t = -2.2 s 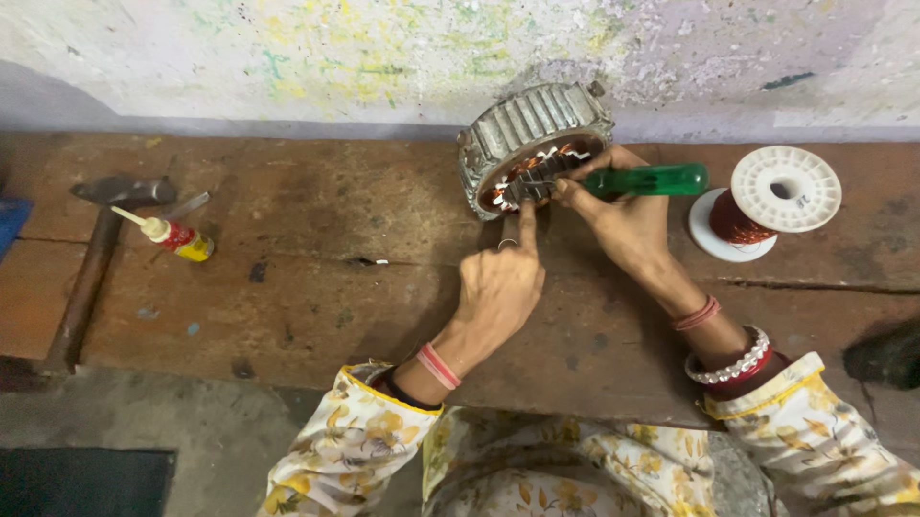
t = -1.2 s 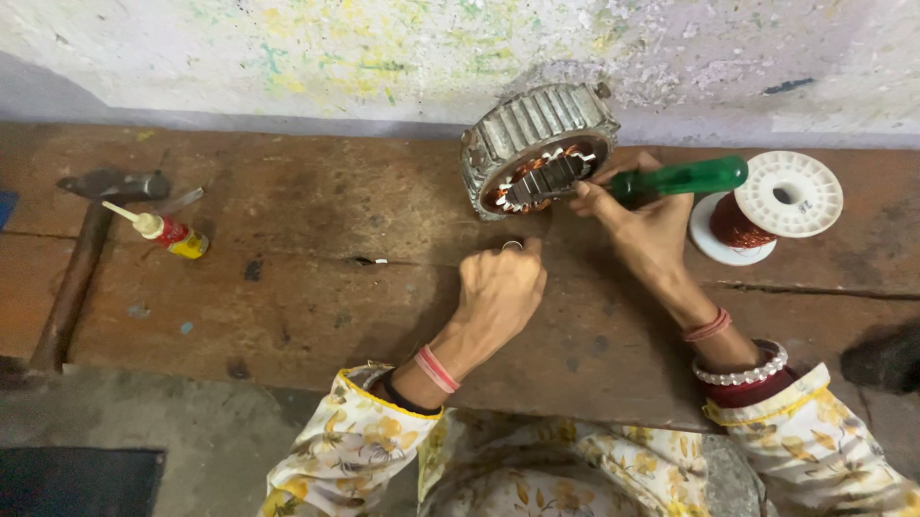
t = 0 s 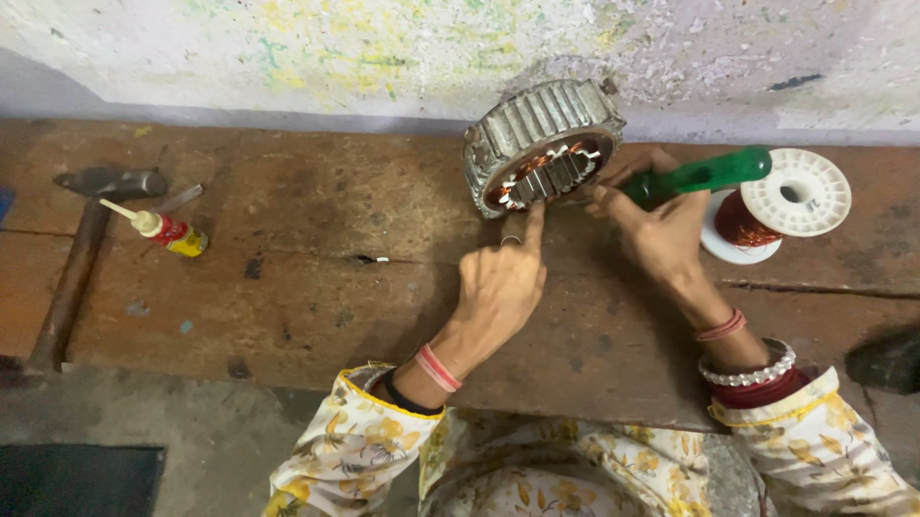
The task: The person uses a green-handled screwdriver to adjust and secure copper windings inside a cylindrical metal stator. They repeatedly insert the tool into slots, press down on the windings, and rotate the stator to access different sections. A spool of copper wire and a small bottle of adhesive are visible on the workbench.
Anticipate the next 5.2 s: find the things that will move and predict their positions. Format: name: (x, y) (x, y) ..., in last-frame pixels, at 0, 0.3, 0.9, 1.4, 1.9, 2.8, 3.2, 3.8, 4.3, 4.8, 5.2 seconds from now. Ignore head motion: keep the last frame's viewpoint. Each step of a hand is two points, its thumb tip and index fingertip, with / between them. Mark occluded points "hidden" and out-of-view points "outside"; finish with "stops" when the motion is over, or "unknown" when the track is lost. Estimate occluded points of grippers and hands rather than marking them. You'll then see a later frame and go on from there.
green-handled screwdriver: (667, 184) (666, 189) (626, 225) (586, 272) (586, 272) (628, 217) (632, 220) (666, 175) (642, 184) stops
left hand: (538, 269)/(531, 199) (536, 270)/(528, 203) (528, 267)/(528, 203) (530, 264)/(528, 216) (530, 264)/(527, 216) (533, 267)/(532, 203) (538, 267)/(535, 210) (587, 266)/(578, 265) (579, 262)/(561, 258) (576, 265)/(554, 260) (571, 269)/(550, 265)
right hand: (607, 185)/(616, 178) (607, 182)/(617, 177) (572, 205)/(581, 204) (554, 243)/(567, 241) (556, 244)/(569, 242) (573, 199)/(583, 184) (574, 203)/(587, 193) (623, 168)/(640, 163) (630, 213)/(642, 213) (563, 192)/(546, 164) (559, 199)/(538, 180)

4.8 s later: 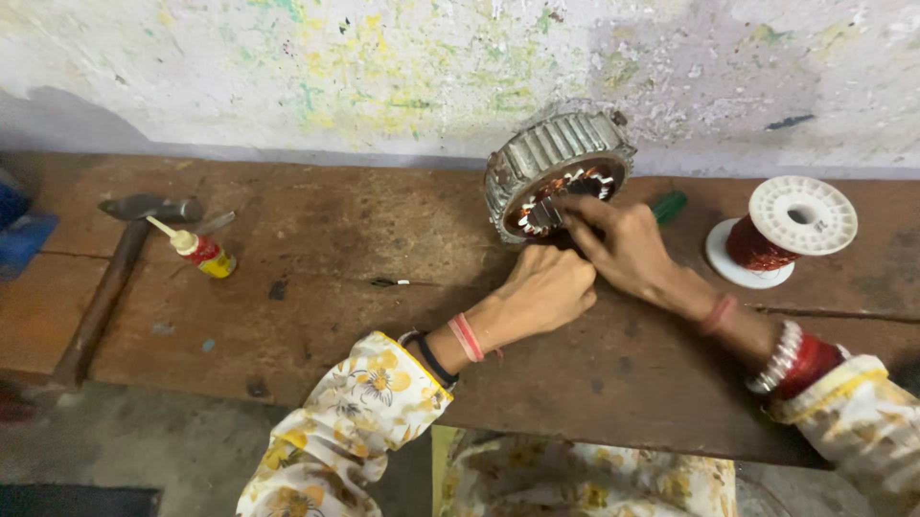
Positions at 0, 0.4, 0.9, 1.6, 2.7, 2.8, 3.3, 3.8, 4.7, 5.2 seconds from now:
left hand: (589, 294)/(567, 290) (584, 297)/(563, 295) (563, 317)/(540, 304) (529, 276)/(503, 269) (550, 280)/(532, 279) (549, 278)/(532, 278) (549, 279)/(531, 280) (549, 279)/(531, 280) (543, 230)/(539, 209) (529, 186)/(499, 135)
right hand: (574, 225)/(559, 200) (571, 232)/(551, 214) (572, 235)/(562, 218) (556, 237)/(549, 211) (558, 235)/(563, 223) (559, 234)/(566, 225) (563, 243)/(556, 232) (561, 239)/(554, 224) (570, 237)/(575, 233) (618, 174)/(641, 122)

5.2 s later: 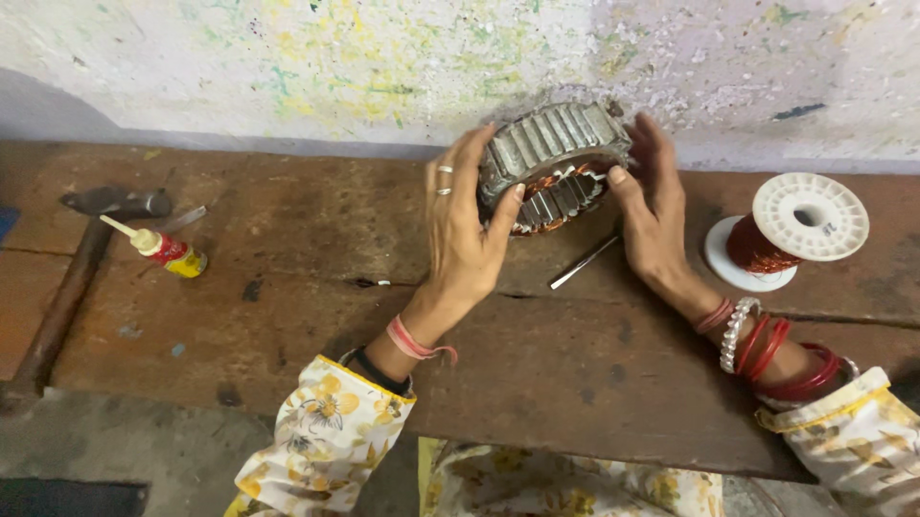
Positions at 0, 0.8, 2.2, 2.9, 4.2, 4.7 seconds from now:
green-handled screwdriver: (609, 243) (609, 243) (609, 243) (609, 243) (609, 243) (623, 286)
left hand: (517, 183)/(484, 125) (502, 172)/(488, 121) (584, 238)/(611, 206) (540, 173)/(509, 101) (512, 195)/(504, 121) (514, 200)/(507, 129)
right hand: (618, 168)/(645, 110) (647, 158)/(639, 163) (608, 274)/(618, 270) (636, 227)/(639, 147) (621, 232)/(622, 190) (599, 232)/(609, 209)

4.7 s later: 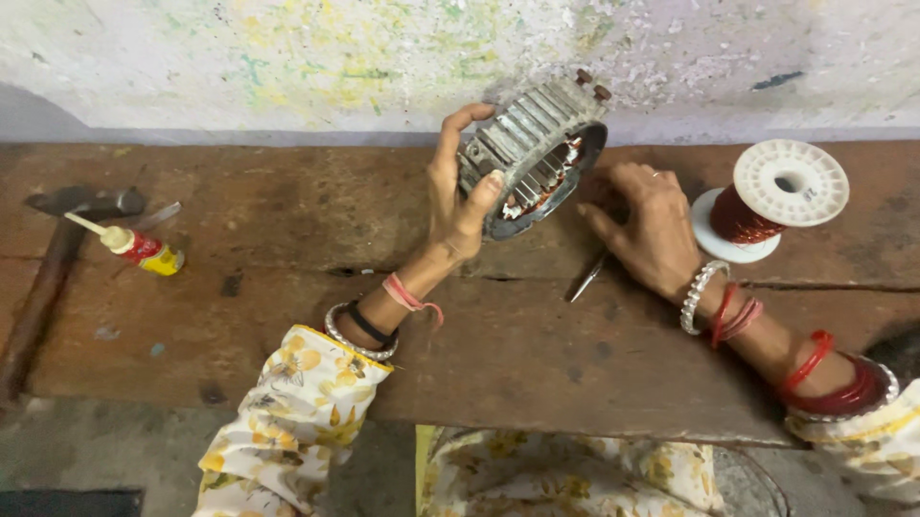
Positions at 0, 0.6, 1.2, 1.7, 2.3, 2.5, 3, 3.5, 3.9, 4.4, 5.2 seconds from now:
left hand: (497, 179)/(487, 109) (495, 179)/(491, 113) (446, 141)/(494, 115) (479, 150)/(488, 133) (481, 153)/(489, 163) (487, 158)/(498, 161) (476, 129)/(488, 109) (480, 157)/(497, 157) (491, 168)/(495, 170) stops
right hand: (585, 211)/(594, 187) (576, 206)/(587, 194) (597, 192)/(605, 189) (572, 209)/(585, 189) (564, 199)/(578, 173) (571, 203)/(575, 178) (580, 202)/(579, 181) (576, 202)/(580, 185) (562, 208)/(559, 192) (538, 204)/(553, 198) (540, 202)/(549, 194)

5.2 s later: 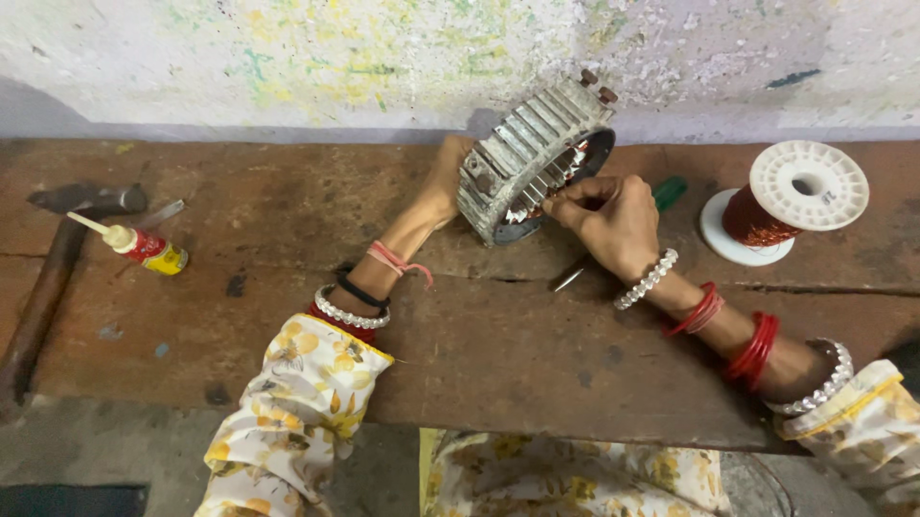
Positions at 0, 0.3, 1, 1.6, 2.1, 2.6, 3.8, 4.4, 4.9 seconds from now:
left hand: (498, 166)/(505, 164) (503, 170)/(510, 171) (485, 141)/(509, 159) (491, 160)/(504, 171) (493, 157)/(506, 167) (491, 154)/(497, 139) (539, 190)/(521, 132) (538, 193)/(510, 124) (525, 180)/(490, 109)
right hand: (550, 202)/(558, 195) (556, 196)/(564, 203) (561, 197)/(570, 195) (577, 186)/(589, 171) (548, 218)/(554, 195) (549, 222)/(550, 201) (548, 216)/(550, 204) (545, 217)/(549, 187) (543, 213)/(543, 199)

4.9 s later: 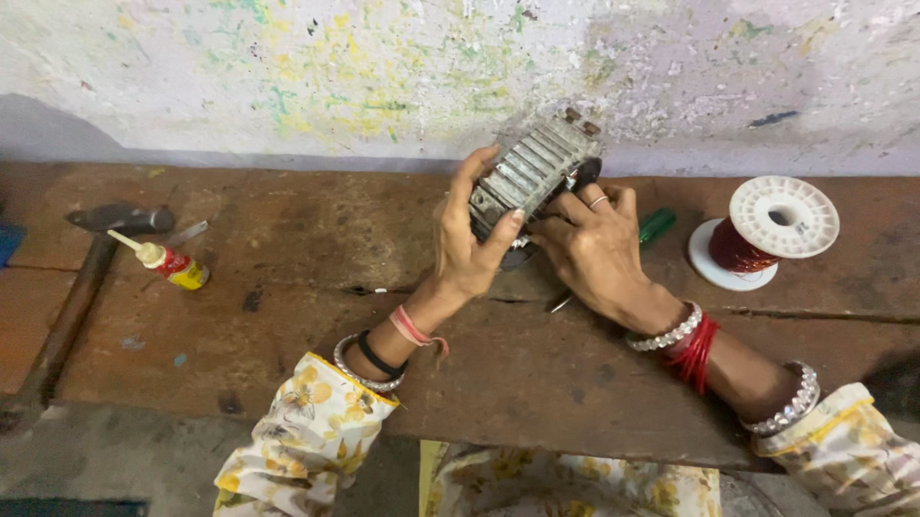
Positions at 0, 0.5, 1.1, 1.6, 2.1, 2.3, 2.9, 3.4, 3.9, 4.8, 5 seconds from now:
left hand: (521, 212)/(489, 146) (521, 211)/(496, 153) (479, 199)/(484, 180) (476, 187)/(496, 182) (495, 188)/(494, 180) (493, 196)/(499, 181) (495, 191)/(503, 174) (452, 172)/(445, 138) (508, 212)/(514, 164) (510, 269)/(541, 233) (518, 263)/(545, 231)
right hand: (540, 241)/(539, 228) (536, 235)/(542, 223) (537, 236)/(542, 222) (535, 234)/(541, 225) (535, 234)/(536, 224) (536, 229)/(541, 223) (541, 223)/(548, 216) (548, 239)/(554, 225) (552, 240)/(557, 224) (577, 247)/(570, 232) (581, 224)/(592, 215)

